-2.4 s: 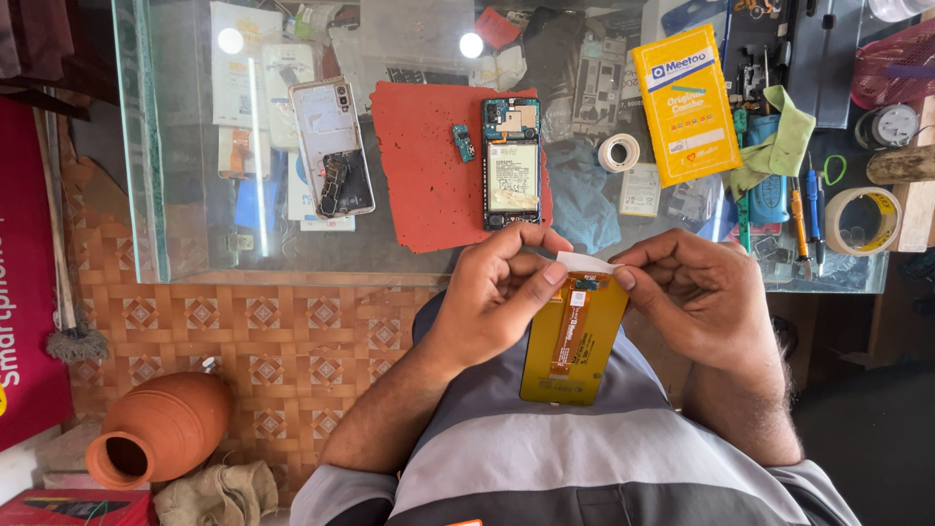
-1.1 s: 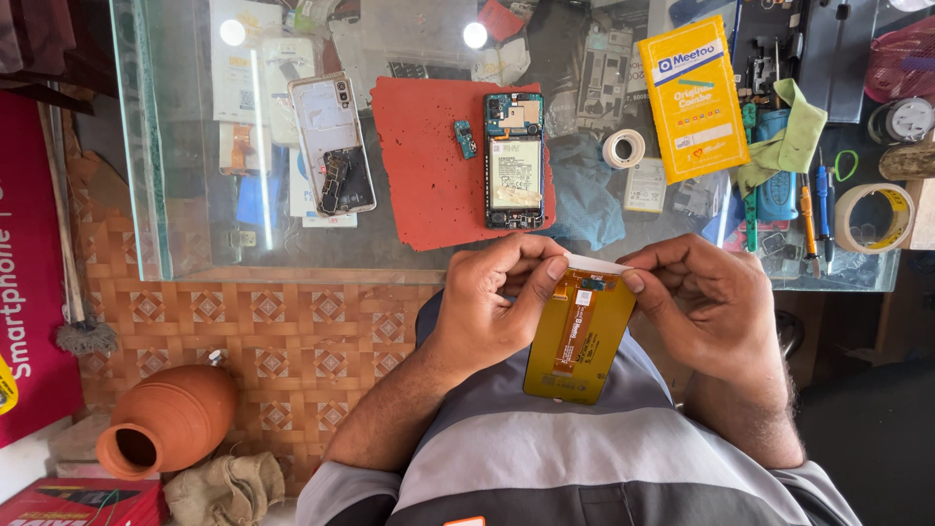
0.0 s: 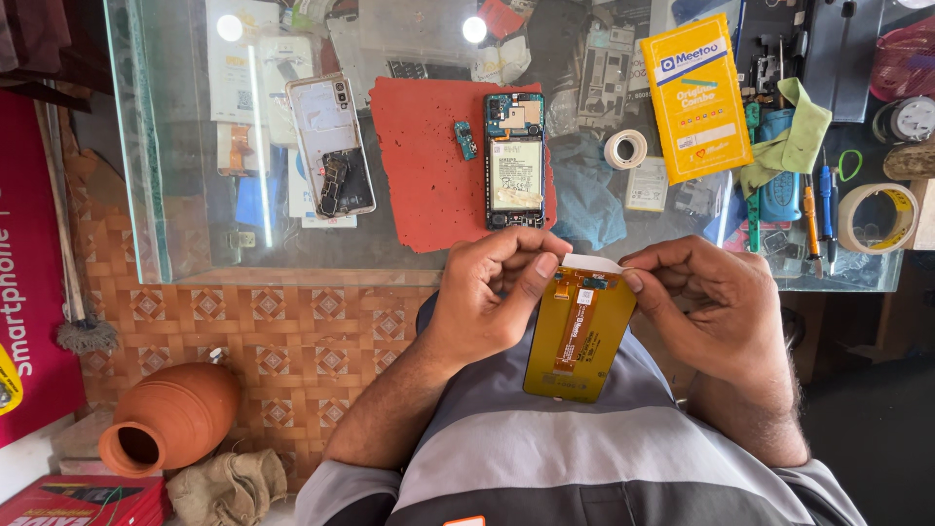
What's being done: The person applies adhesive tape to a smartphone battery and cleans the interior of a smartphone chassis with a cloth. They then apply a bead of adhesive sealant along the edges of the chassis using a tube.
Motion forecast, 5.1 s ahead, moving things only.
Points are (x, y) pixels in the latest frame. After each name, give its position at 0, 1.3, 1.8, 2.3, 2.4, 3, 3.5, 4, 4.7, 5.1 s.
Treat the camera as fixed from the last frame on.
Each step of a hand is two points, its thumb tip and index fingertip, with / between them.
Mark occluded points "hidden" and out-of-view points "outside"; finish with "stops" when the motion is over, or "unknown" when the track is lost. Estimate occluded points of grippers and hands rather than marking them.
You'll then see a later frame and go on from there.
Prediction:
left hand: (552, 263)/(565, 255) (569, 277)/(570, 266) stops

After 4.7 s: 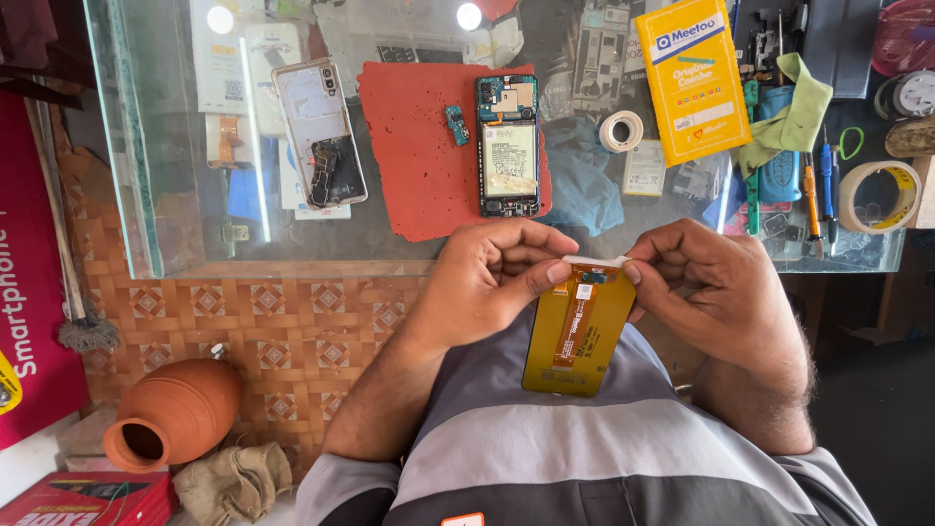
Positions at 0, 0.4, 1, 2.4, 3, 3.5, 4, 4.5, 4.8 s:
yellow-backed phone display panel: (577, 329) (578, 327) (577, 322) (582, 295) (582, 287) (586, 285) stops
white adhesive tape strip: (595, 260) (589, 256) (593, 249) (599, 234) (579, 232) (591, 223) (598, 211) stops
left hand: (563, 270)/(574, 250) (579, 272)/(586, 250) (570, 259)/(579, 248) (552, 247)/(571, 228) (557, 243)/(561, 209) (571, 237)/(575, 183) (579, 233)/(588, 178) (573, 209)/(578, 207) (574, 212)/(576, 209)
right hand: (631, 273)/(634, 265) (631, 269)/(631, 261) (617, 278)/(609, 233) (619, 254)/(611, 223) (616, 248)/(604, 231) (624, 222)/(624, 211) (621, 214)/(625, 204) (628, 218)/(625, 208) (638, 227)/(628, 208)

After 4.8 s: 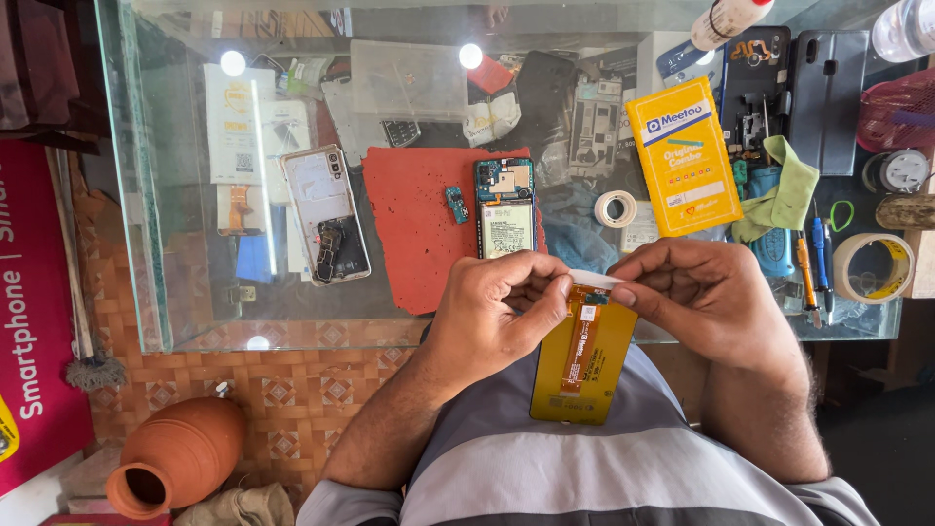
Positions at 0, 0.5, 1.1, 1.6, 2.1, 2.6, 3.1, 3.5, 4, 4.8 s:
yellow-backed phone display panel: (584, 355) (584, 351) (583, 352) (584, 351) (586, 351) (586, 351) (587, 352) (585, 352) (584, 354) (611, 295)
left hand: (566, 287)/(568, 283) (564, 287)/(567, 277) (551, 281)/(561, 275) (562, 283)/(564, 276) (564, 287)/(567, 278) (575, 288)/(580, 279) (572, 289)/(578, 275) (559, 284)/(579, 262) (591, 302)/(588, 290) (577, 311)/(586, 284)
right hand: (628, 294)/(619, 276) (632, 286)/(623, 275) (634, 293)/(624, 277) (632, 291)/(628, 279) (634, 294)/(632, 282) (649, 301)/(628, 273) (609, 301)/(610, 286) (614, 303)/(608, 289) (616, 317)/(607, 301) (601, 309)/(618, 274)

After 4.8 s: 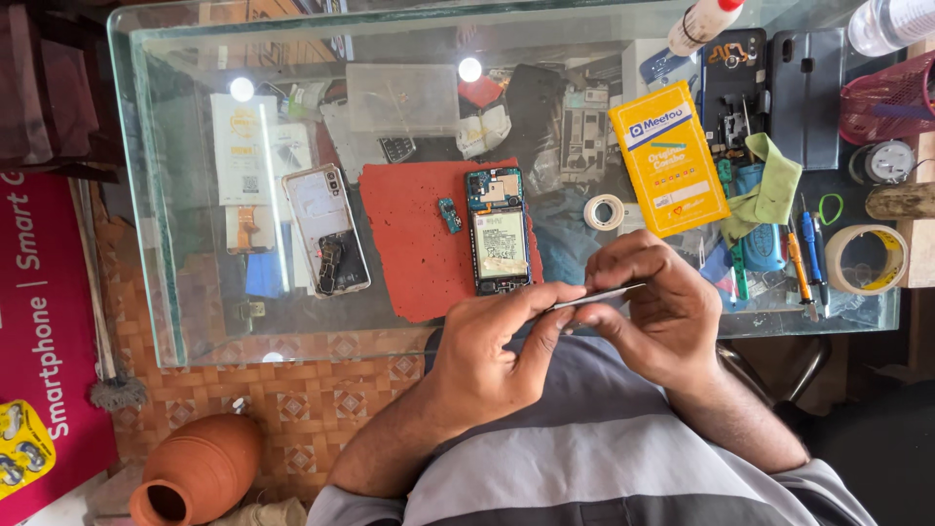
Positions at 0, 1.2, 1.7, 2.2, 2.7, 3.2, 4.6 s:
yellow-backed phone display panel: (596, 298) (582, 307) (581, 316) (587, 319) (590, 327) (593, 339) (697, 147)
left hand: (563, 315)/(571, 288) (569, 309)/(569, 296) (557, 323)/(569, 299) (562, 326)/(576, 299) (582, 332)/(582, 319) (587, 342)/(584, 332) (504, 234)/(505, 217)
right hand: (587, 312)/(603, 277) (607, 296)/(612, 299) (604, 314)/(604, 312) (610, 329)/(603, 330) (594, 329)/(605, 309) (606, 329)/(612, 318) (719, 196)/(756, 164)

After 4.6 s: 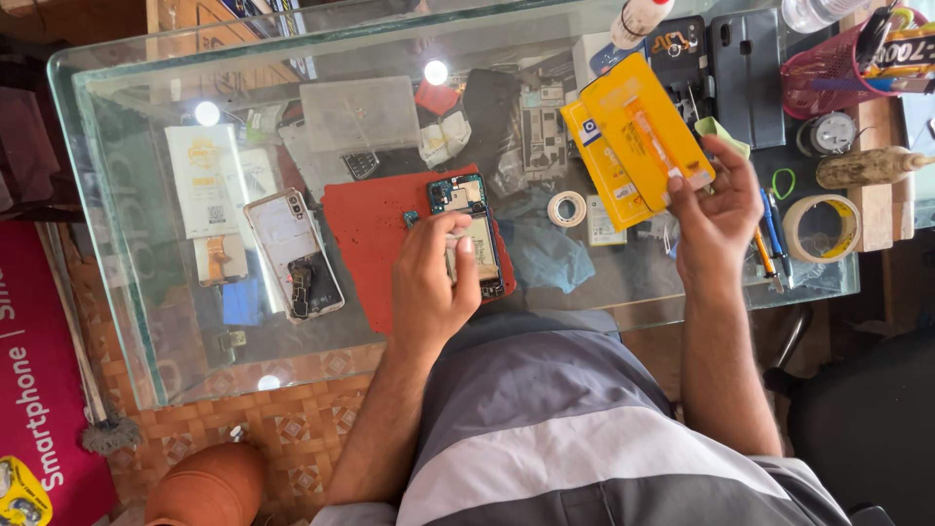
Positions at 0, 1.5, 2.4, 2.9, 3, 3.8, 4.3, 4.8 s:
yellow-backed phone display panel: (646, 133) (552, 151) (552, 151) (552, 151) (552, 151) (552, 151) (552, 151) (564, 157)
small white tape roll: (567, 209) (678, 384) (633, 247) (626, 235) stops
smartphone chassis with battery: (466, 237) (439, 234) (433, 231) (382, 244) (385, 248) (394, 239) (409, 227) (416, 219)
small teal circuit board: (412, 219) (412, 219) (412, 219) (412, 219) (412, 219) (403, 156) (326, 243) (326, 243)
yellow Meetoo package: (621, 164) (621, 164) (621, 164) (621, 164) (621, 164) (621, 164) (621, 164) (554, 169)
left hand: (466, 239)/(466, 222) (475, 240)/(410, 199) (463, 239)/(403, 205) (386, 247)/(348, 223) (389, 258)/(358, 228) (427, 261)/(362, 230) (454, 253)/(384, 210) (445, 242)/(386, 203)
right hand: (674, 178)/(705, 143) (674, 407)/(670, 376) (623, 260)/(636, 237) (625, 361)/(620, 363) (597, 339)/(596, 334) (403, 155)/(416, 136) (379, 216)/(373, 195) (558, 203)/(597, 157)

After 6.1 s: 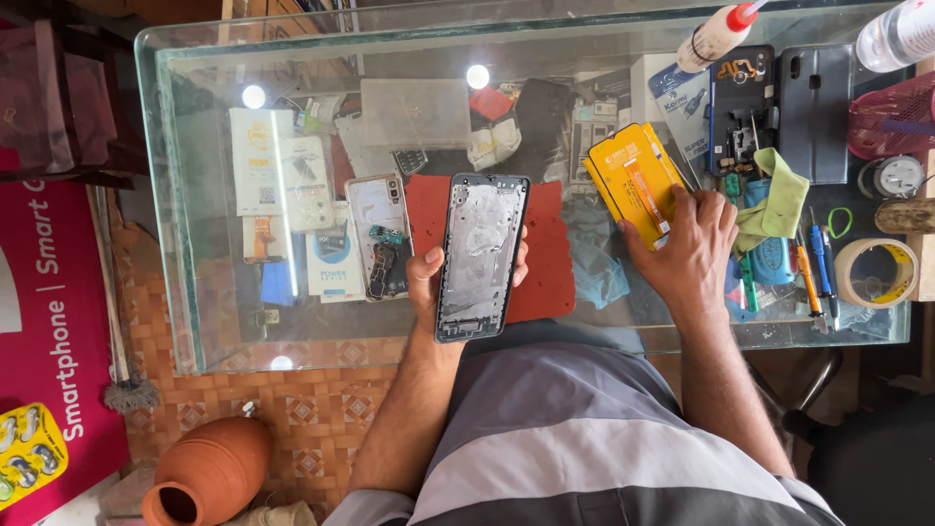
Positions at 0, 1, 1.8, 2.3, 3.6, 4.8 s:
smartphone chassis with battery: (481, 257) (501, 271) (537, 295) (532, 305) (536, 304) (530, 312)
light green cloth: (774, 202) (774, 202) (613, 263) (552, 252) (583, 249) (609, 234)
left hand: (433, 252)/(504, 213) (500, 227)/(505, 216) (541, 257)/(543, 237) (533, 267)/(535, 243) (542, 259)/(542, 235) (529, 264)/(535, 248)
right hand: (627, 227)/(673, 192) (761, 227)/(788, 224) (588, 252)/(612, 247) (541, 278)/(541, 247) (557, 266)/(552, 236) (548, 268)/(539, 238)

